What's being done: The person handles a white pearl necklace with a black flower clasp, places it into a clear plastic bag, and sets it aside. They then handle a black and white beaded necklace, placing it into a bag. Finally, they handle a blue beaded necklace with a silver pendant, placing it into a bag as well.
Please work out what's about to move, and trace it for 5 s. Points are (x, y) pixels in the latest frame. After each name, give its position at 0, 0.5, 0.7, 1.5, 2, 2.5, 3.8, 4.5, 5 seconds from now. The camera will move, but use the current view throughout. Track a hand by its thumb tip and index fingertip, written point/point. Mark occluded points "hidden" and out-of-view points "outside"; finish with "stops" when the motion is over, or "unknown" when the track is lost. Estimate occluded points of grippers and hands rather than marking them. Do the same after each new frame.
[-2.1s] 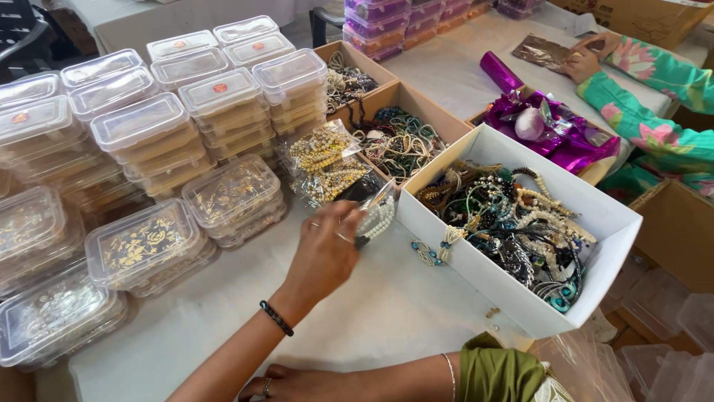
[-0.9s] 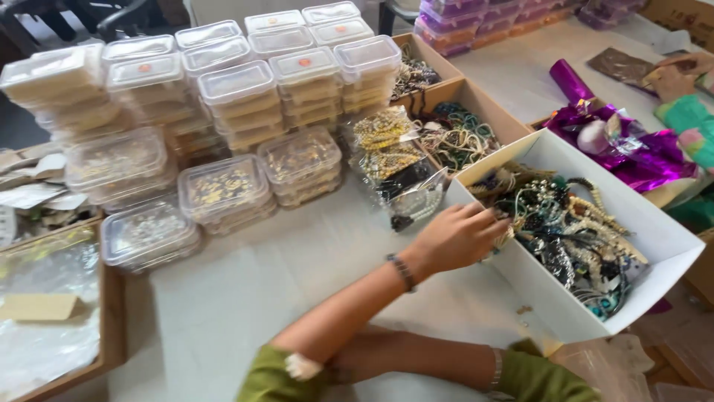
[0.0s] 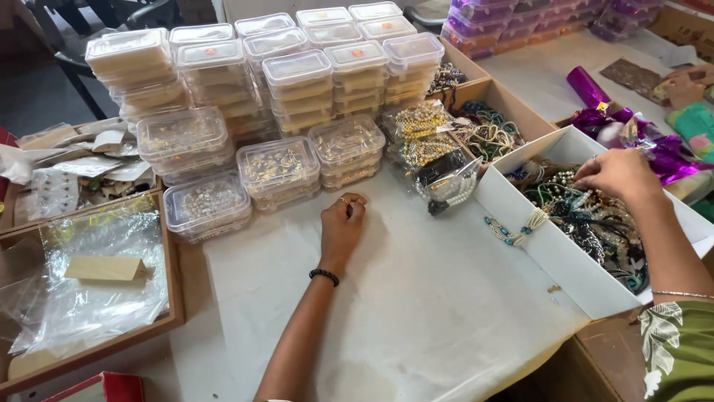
black and white beaded necklace: (571, 188) (529, 92) (381, 188) (322, 241) (325, 239) (316, 246) (337, 271) (360, 253) (373, 258)
left hand: (359, 204)/(363, 205) (355, 205)/(363, 205) (343, 208)/(352, 202) (300, 233)/(293, 212) (306, 240)/(300, 219) (289, 242)/(282, 221) (319, 239)/(352, 237) (369, 251)/(364, 235) (54, 226)/(51, 223)
right hand: (578, 185)/(577, 175) (544, 74)/(549, 66) (410, 152)/(410, 147) (357, 246)/(355, 241) (358, 237)/(365, 239) (354, 259)/(357, 245) (360, 258)/(358, 248) (363, 234)/(334, 239) (365, 230)/(354, 245)

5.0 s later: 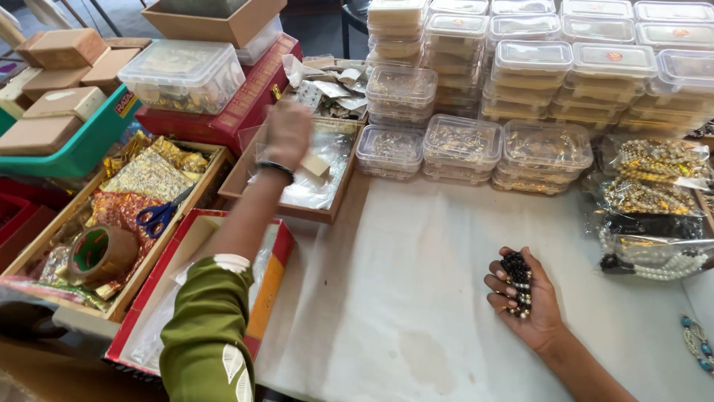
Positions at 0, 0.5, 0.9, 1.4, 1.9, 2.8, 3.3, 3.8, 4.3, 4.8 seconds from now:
black and white beaded necklace: (517, 281) (513, 281) (511, 284) (509, 282) (503, 276) (514, 273) (502, 289) (492, 288) (535, 263) (509, 242)
clear plastic bag: hidden hidden (281, 110) (462, 244) (434, 270) (440, 245) (454, 246) (465, 250) (470, 239) (465, 234)
left hand: (304, 125)/(304, 123) (274, 142)/(257, 122) (278, 105)/(271, 96) (429, 203)/(448, 195) (417, 237)/(434, 220) (441, 281)/(436, 280) (463, 282)/(452, 279) (463, 254)/(457, 250) (472, 262)/(470, 255) (476, 270)/(477, 265)
right hand: (524, 250)/(504, 258) (528, 252)/(488, 248) (500, 272)/(490, 261) (500, 265)/(485, 244) (485, 277)/(486, 262) (491, 272)/(497, 263) (478, 290)/(482, 269) (480, 289)/(482, 274) (507, 261)/(514, 253) (515, 239)/(512, 214)

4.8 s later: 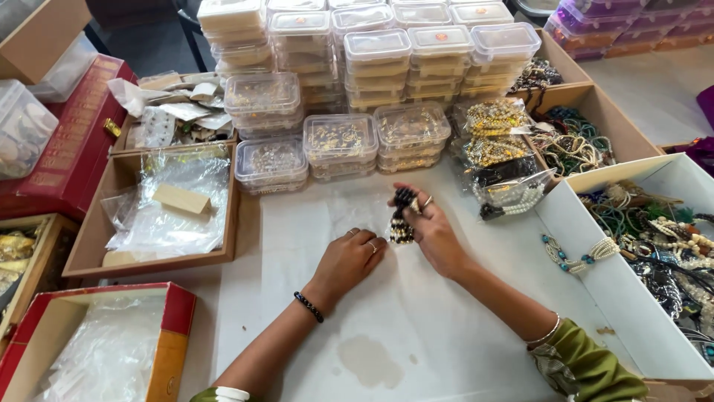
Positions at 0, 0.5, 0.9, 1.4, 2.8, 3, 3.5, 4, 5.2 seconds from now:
black and white beaded necklace: (402, 217) (377, 262) (382, 259) (378, 269) (375, 239) (371, 238) (360, 232) (341, 226) (388, 267)
clear plastic bag: (363, 221) (361, 220) (363, 223) (366, 225) (351, 229) (352, 228) (344, 228) (339, 230) (385, 247)
left hand: (382, 252)/(382, 246) (367, 245)/(375, 229) (373, 238)/(374, 232) (371, 241)/(377, 233) (382, 258)/(382, 247) (366, 271)/(361, 254) (345, 282)/(353, 273) (346, 275)/(352, 269) (365, 272)/(374, 264)
right hand: (405, 212)/(396, 189) (390, 271)/(374, 240) (391, 275)/(377, 256) (388, 292)/(374, 267) (370, 290)/(374, 269) (385, 279)/(384, 248) (367, 293)/(362, 249) (359, 282)/(351, 256) (405, 228)/(402, 190)

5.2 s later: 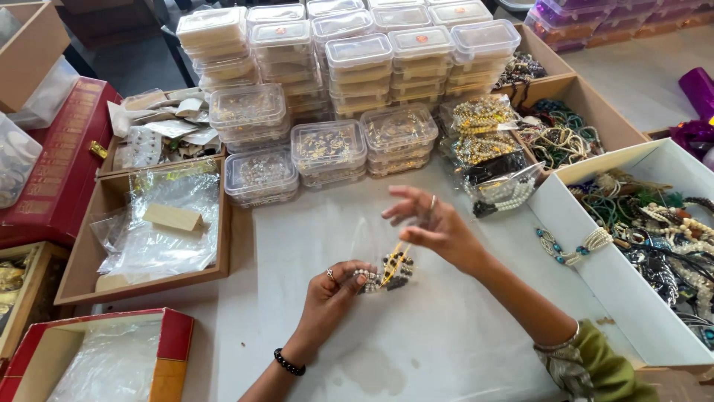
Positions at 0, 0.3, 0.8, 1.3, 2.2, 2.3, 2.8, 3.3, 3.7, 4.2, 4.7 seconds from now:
black and white beaded necklace: (386, 272) (384, 279) (379, 281) (384, 280) (381, 275) (384, 272) (381, 229) (497, 168) (518, 158) (490, 164) (490, 164)
clear plastic bag: (382, 252) (382, 256) (379, 276) (385, 281) (383, 275) (386, 272) (381, 226) (498, 167) (518, 153) (493, 161) (493, 161)
left hand: (363, 279)/(372, 270) (355, 276)/(360, 268) (343, 270)/(352, 263) (338, 280)/(356, 278) (351, 282)/(360, 266) (352, 281)/(358, 266) (437, 287)/(420, 240) (477, 185)/(484, 149) (509, 150)/(500, 136) (469, 147)/(462, 181) (420, 230)/(418, 228)
right hand: (399, 232)/(394, 194) (407, 258)/(398, 236) (412, 255)/(410, 251) (419, 261)/(414, 261) (412, 256)/(418, 254) (413, 252)/(419, 254) (424, 239)/(428, 243) (474, 235)/(484, 213) (446, 283)/(436, 296) (434, 281)/(423, 284) (522, 195)/(523, 179)

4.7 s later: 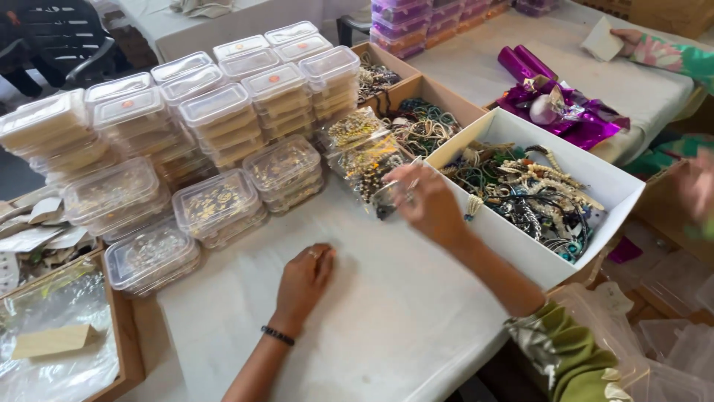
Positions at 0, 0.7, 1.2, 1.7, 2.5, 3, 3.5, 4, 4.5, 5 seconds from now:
black and white beaded necklace: (370, 171) (382, 180) (386, 183) (394, 187) (385, 183) stops
clear plastic bag: (373, 168) (381, 175) (386, 178) (394, 183) (382, 178) stops
tangled bunch of green and cream necklaces: hidden hidden hidden hidden hidden hidden (509, 197) (545, 138) (519, 164) (498, 197)
brown and grey strand necklace: hidden hidden hidden hidden (477, 130) (466, 168) stops
left hand: (328, 252)/(326, 251) (357, 187)/(355, 181) (361, 192)/(356, 182) (374, 196)/(375, 199) (263, 280)/(287, 278) (262, 283)/(287, 284) (270, 281)/(295, 286) (277, 278)/(299, 285) stops
right hand: (396, 193)/(391, 180) (401, 153)/(407, 148) (411, 160)/(404, 150) (413, 164)/(413, 160) (496, 111)/(490, 104) (481, 175)/(476, 164) (513, 215)/(491, 181) (558, 134)/(554, 102) (566, 134)/(545, 116) (516, 170)/(501, 159)

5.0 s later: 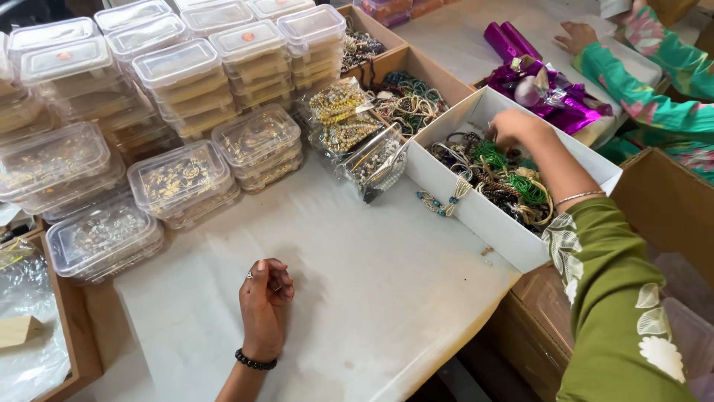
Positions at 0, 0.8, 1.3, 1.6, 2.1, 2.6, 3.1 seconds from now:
blue beaded necklace with silver pendant: hidden hidden (308, 78) (268, 224) (281, 248) (252, 266) (291, 290)
left hand: (259, 262)/(284, 270) (261, 258)/(284, 264) (248, 259)/(251, 241) (221, 267)/(260, 250) (246, 292)/(259, 289) (245, 298)/(239, 290) (260, 309)/(252, 300)

